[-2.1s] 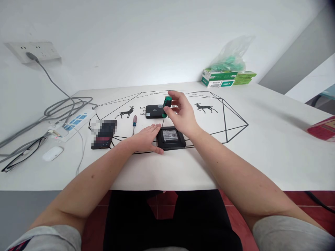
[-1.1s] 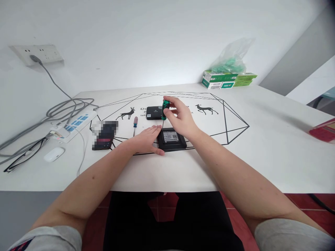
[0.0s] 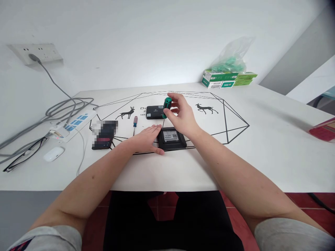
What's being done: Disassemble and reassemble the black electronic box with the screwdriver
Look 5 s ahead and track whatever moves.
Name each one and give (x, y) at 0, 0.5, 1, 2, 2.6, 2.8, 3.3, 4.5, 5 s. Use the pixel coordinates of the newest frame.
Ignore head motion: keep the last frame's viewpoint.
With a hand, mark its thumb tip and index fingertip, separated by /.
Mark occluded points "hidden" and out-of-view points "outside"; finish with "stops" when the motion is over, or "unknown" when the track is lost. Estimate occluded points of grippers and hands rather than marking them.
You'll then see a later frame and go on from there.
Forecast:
left hand: (166, 155)/(162, 125) (166, 154)/(162, 125) (166, 155)/(162, 126) (166, 154)/(162, 126) (166, 154)/(162, 126) (166, 155)/(163, 126) (161, 132)/(160, 127) (140, 125)/(142, 128) (151, 125)/(153, 124)
right hand: (165, 110)/(165, 95) (164, 112)/(162, 97) (167, 111)/(166, 95) (164, 112)/(161, 98) (165, 110)/(165, 95) (166, 110)/(166, 95) (168, 107)/(171, 93) stops

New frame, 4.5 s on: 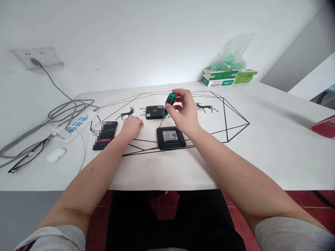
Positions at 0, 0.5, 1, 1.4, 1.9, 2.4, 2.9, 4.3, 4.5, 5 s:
green and black screwdriver: (169, 105) (170, 105) (165, 112) (162, 116) (163, 119) (162, 118) (161, 119) (161, 119) (160, 119) (164, 118)
left hand: (140, 125)/(142, 128) (151, 125)/(152, 124) (165, 152)/(167, 129) (164, 148)/(165, 127) (166, 149)/(165, 129) (166, 149)/(165, 129) (166, 149)/(164, 129) (166, 147)/(169, 128) stops
right hand: (167, 106)/(171, 92) (167, 106)/(170, 93) (163, 112)/(163, 101) (159, 117)/(160, 106) (158, 115)/(162, 111) (165, 111)/(156, 110) (160, 112)/(160, 112) (163, 114)/(158, 111) (166, 111)/(158, 112) (154, 119)/(162, 109)

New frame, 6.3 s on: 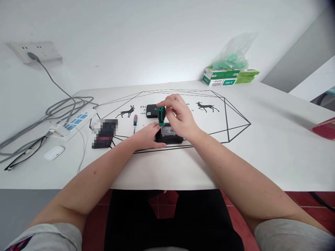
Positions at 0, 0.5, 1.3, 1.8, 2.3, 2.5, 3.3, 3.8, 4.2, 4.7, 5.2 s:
right hand: (167, 110)/(157, 108) (160, 114)/(160, 105) (163, 114)/(160, 105) (158, 118)/(157, 104) (158, 116)/(160, 102) (159, 118)/(158, 105) (157, 117)/(159, 104) (159, 115)/(162, 103) (159, 118)/(159, 105) (156, 119)/(156, 108) (156, 120)/(155, 108)

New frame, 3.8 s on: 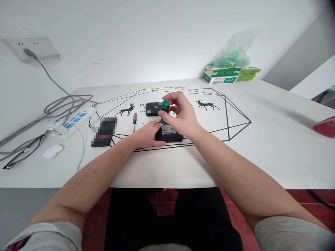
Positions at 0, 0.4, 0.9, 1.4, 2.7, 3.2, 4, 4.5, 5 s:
right hand: (159, 113)/(162, 101) (159, 116)/(159, 103) (156, 117)/(156, 106) (155, 118)/(155, 105) (162, 115)/(159, 101) (157, 117)/(154, 104) (160, 114)/(160, 100) (162, 116)/(158, 105) (162, 111)/(157, 103)

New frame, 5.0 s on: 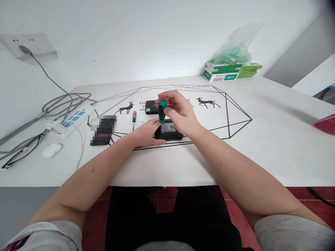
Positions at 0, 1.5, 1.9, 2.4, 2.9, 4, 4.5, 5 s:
green and black screwdriver: (162, 112) (161, 111) (162, 110) (166, 106) (172, 99) (200, 102) stops
left hand: (165, 142)/(165, 122) (165, 142)/(166, 122) (165, 143)/(165, 122) (166, 143)/(165, 122) (155, 123)/(156, 126) (139, 119)/(144, 119) (140, 120)/(141, 123) (139, 120)/(142, 123)
right hand: (161, 109)/(156, 100) (159, 114)/(154, 97) (161, 114)/(156, 96) (163, 108)/(161, 90) (170, 100)/(173, 85) (201, 98)/(207, 97) (200, 99)/(205, 97) (200, 99)/(204, 97)

